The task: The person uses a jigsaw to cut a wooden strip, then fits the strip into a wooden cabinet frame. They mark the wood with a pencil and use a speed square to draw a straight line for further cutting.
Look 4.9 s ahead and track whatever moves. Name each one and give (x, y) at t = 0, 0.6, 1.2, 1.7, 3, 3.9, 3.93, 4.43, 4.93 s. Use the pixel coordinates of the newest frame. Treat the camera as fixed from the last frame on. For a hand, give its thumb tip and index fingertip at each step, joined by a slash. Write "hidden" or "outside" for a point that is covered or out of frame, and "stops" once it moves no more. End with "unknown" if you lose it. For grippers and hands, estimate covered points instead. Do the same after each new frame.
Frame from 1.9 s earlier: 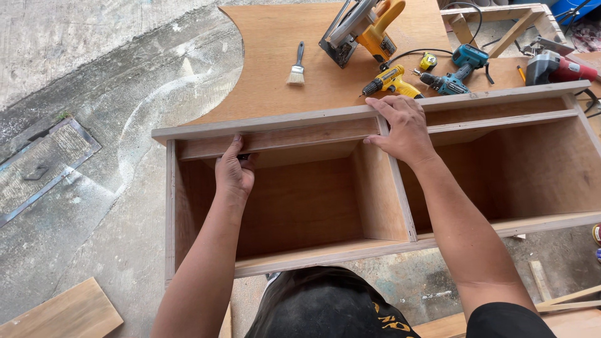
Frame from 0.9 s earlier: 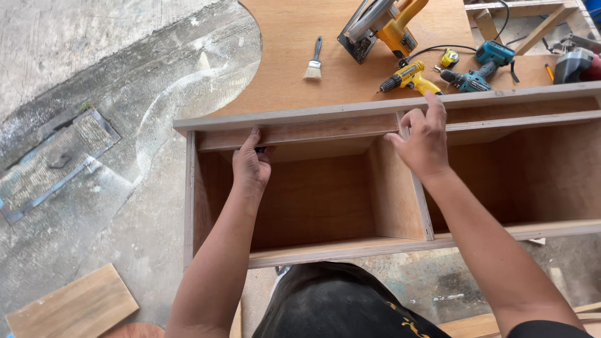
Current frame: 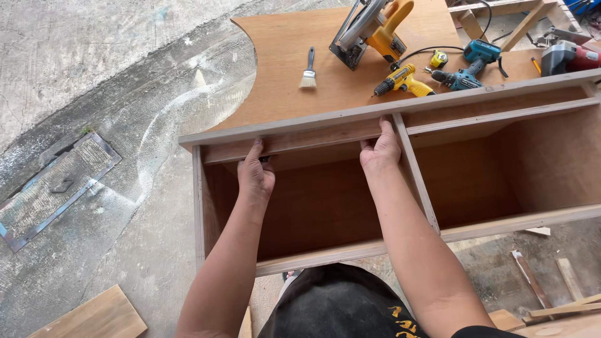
shorter reddish wooden rail: (296, 140) (302, 142) (306, 139) (308, 140) (304, 132) stops
left hand: (261, 135)/(250, 145) (255, 137)/(253, 146) (230, 140)/(228, 147) (230, 140)/(228, 148) (248, 143)/(239, 148) (352, 235)/(346, 219) (361, 243)/(356, 227) (529, 234)/(518, 215) outside/(593, 216)
right hand: (382, 115)/(388, 125) (384, 114)/(391, 124) (386, 114)/(391, 121) (388, 113)/(392, 122) (385, 111)/(382, 118) (399, 221)/(384, 199) (413, 229)/(395, 209) outside outside

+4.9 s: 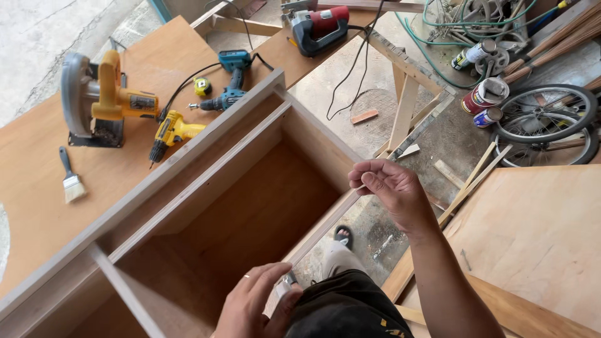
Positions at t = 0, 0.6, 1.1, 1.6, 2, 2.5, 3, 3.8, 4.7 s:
long plywood strip: (374, 6) (374, 6) (363, 10) (406, 24) (440, 100) (334, 223) (331, 229) (329, 259) (362, 276)
left hand: (297, 292)/(290, 266) (446, 137)/(436, 129) unknown
right hand: (364, 177)/(356, 169) (427, 47)/(421, 50) (392, 23)/(387, 10) (438, 57)/(439, 53) (469, 155)/(466, 142) (406, 193)/(394, 177) (390, 173)/(374, 158) (378, 177)/(365, 166) (426, 211)/(412, 204)

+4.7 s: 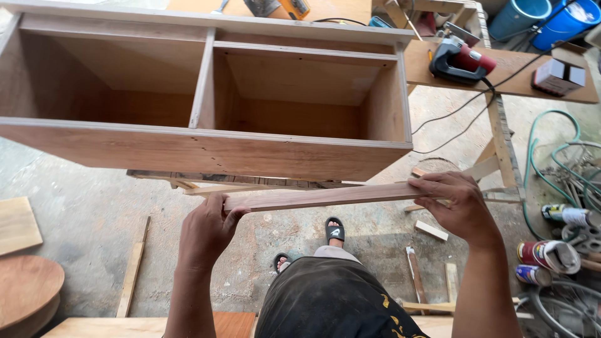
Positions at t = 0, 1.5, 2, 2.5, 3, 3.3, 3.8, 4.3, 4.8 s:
long plywood strip: (329, 196) (423, 105) (386, 73) (337, 73) (192, 126) (161, 97) (120, 47) (96, 40) (88, 24)
yellow pencil: hidden hidden (414, 42) (425, 73) (265, 122) (234, 91) (158, 53) (166, 53) (153, 44)
left hand: (247, 210)/(224, 206) (382, 80)/(381, 90) (392, 68)/(391, 79) (356, 71)/(365, 78) (145, 132)/(150, 116) (47, 108)/(29, 85) (5, 50)/(1, 41) outside outside
right hand: (415, 201)/(411, 182) (431, 65)/(434, 58) (417, 46)/(419, 48) (416, 91)/(410, 67) (270, 141)/(250, 114) (234, 108)/(217, 85) (161, 64)/(143, 39) (157, 65)/(164, 52) (147, 53)/(151, 38)

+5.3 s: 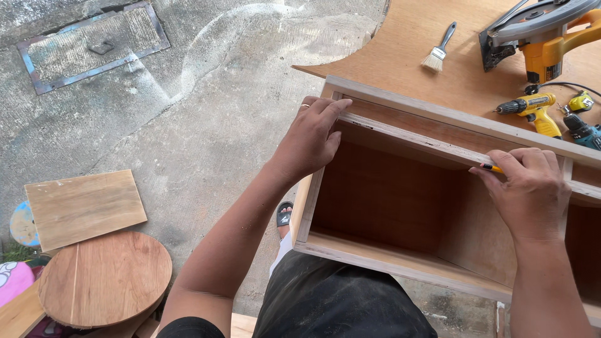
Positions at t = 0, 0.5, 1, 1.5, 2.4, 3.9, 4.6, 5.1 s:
long plywood strip: (460, 155) (475, 153) (503, 159) (492, 156) (484, 149) (485, 148) (508, 155) (499, 168)
yellow pencil: (494, 169) (489, 162) outside (598, 191) (594, 182) (594, 180) outside outside
left hand: (330, 133)/(349, 102) (350, 132)/(380, 108) (340, 128)/(380, 106) (335, 124)/(373, 101) (320, 123)/(337, 108) (324, 120)/(341, 102) (354, 129)/(358, 114) (351, 132)/(352, 121)
right hand: (477, 169)/(494, 160) (474, 162)/(489, 154) (598, 191)/outside (585, 193)/(587, 179) (581, 185)/(577, 170) (578, 185)/(579, 167) outside (592, 207)/(599, 188)

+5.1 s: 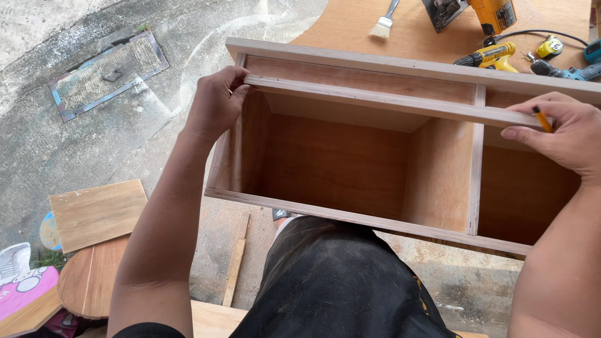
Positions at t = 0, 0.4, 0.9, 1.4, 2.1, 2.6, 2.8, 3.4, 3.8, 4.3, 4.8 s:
long plywood strip: (394, 100) (385, 100) (372, 77) (371, 87) (375, 93) (382, 90) (379, 90) (380, 90) (373, 91) (384, 92) (380, 90)
yellow pencil: (543, 120) (511, 117) (532, 98) (527, 110) (503, 112) (515, 109) (509, 110) (502, 109) stops
left hand: (251, 86)/(249, 75) (235, 88)/(243, 72) (236, 69)/(236, 57) (237, 75)/(238, 62) (239, 83)/(242, 70) (227, 91)/(248, 60) (235, 80)/(246, 61) (236, 77)/(245, 54) (304, 83)/(327, 64) (235, 91)/(237, 68) (236, 89)/(236, 74)
right hand: (505, 130)/(509, 108) (485, 125)/(491, 106) (504, 104)/(508, 86) (505, 115)/(505, 97) (485, 116)/(485, 98) (497, 110)/(499, 95) (492, 112)/(494, 94) (487, 113)/(491, 95) (487, 115)/(488, 96) stops

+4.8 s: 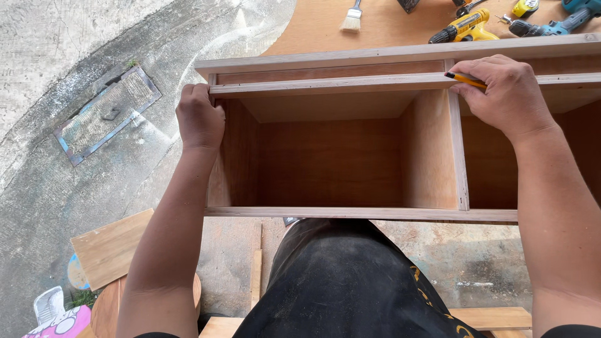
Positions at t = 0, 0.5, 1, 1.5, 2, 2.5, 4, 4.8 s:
yellow pencil: (467, 81) (467, 79) (467, 79) (469, 80) (491, 77) (509, 121) (475, 121) (476, 121)
left hand: (212, 108)/(209, 94) (212, 108)/(208, 100) (209, 109)/(207, 99) (374, 100)/(381, 68) (415, 88)/(418, 79) stops
right hand: (458, 86)/(452, 71) (455, 86)/(452, 69) (453, 86)/(451, 68) (459, 87)/(454, 69) (464, 89)/(471, 62) (490, 103)/(480, 96) (461, 104)/(460, 96) (463, 104)/(462, 97)

